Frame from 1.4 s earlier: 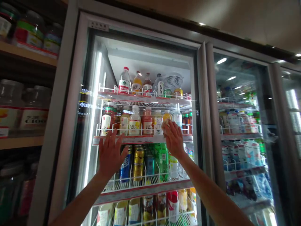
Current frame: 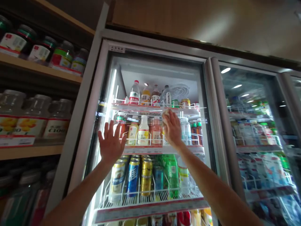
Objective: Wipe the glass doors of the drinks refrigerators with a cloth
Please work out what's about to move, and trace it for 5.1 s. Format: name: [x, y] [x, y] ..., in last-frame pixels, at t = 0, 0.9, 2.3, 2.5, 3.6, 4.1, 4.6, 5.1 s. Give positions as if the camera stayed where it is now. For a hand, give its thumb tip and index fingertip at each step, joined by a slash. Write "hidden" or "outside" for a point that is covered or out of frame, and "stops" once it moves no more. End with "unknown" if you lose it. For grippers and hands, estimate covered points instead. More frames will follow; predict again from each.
small beige cleaning cloth: [166, 116] [188, 114] [171, 128] [188, 122] [160, 113] [152, 110] [169, 112] [177, 121]
left hand: [125, 134]/[120, 122] [125, 135]/[121, 123] [126, 136]/[126, 124] [126, 136]/[125, 125] [125, 137]/[125, 126] [108, 132]/[107, 122] [120, 132]/[119, 121] [139, 132]/[136, 121]
right hand: [166, 124]/[164, 115] [183, 121]/[185, 110] [173, 136]/[174, 123] [181, 129]/[187, 117] [161, 122]/[159, 110] [152, 119]/[151, 108] [164, 121]/[163, 110] [175, 130]/[174, 119]

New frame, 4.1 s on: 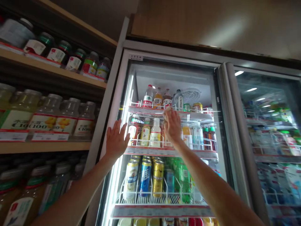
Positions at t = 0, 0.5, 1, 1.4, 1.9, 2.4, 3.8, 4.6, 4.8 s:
small beige cleaning cloth: [167, 113] [184, 116] [191, 125] [212, 130] [212, 134] [216, 137] [195, 142] [202, 150] [182, 153]
left hand: [128, 132]/[127, 123] [139, 133]/[138, 123] [155, 134]/[153, 123] [155, 134]/[153, 123] [155, 136]/[152, 125] [154, 142]/[152, 130] [154, 151]/[152, 137] [153, 155]/[151, 141] [153, 156]/[151, 142]
right hand: [167, 122]/[167, 111] [179, 124]/[178, 114] [189, 133]/[188, 123] [204, 135]/[206, 126] [203, 140]/[204, 131] [208, 142]/[208, 132] [197, 153]/[195, 142] [200, 160]/[202, 149] [185, 164]/[183, 153]

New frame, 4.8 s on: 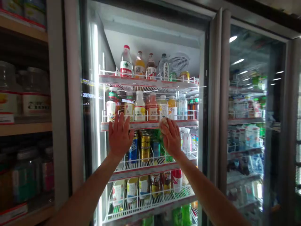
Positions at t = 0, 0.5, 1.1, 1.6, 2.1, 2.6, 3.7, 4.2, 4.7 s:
small beige cleaning cloth: [164, 124] [176, 128] [175, 121] [167, 121] [184, 124] [179, 123] [141, 110] [104, 129] [128, 140]
right hand: [167, 134]/[164, 124] [179, 136]/[177, 126] [174, 130]/[173, 120] [167, 131]/[166, 121] [182, 134]/[183, 123] [177, 131]/[178, 121] [143, 124]/[137, 112] [110, 143]/[99, 134] [132, 156]/[123, 148]

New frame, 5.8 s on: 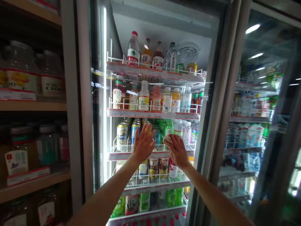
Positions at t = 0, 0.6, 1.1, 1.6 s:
small beige cleaning cloth: [168, 140] [191, 128] [202, 133] [168, 132]
left hand: [154, 140]/[156, 130] [156, 138]/[158, 127] [157, 138]/[158, 128] [141, 144]/[143, 133]
right hand: [170, 146]/[164, 138] [189, 137]/[188, 128] [198, 139]/[200, 129] [169, 141]/[164, 133]

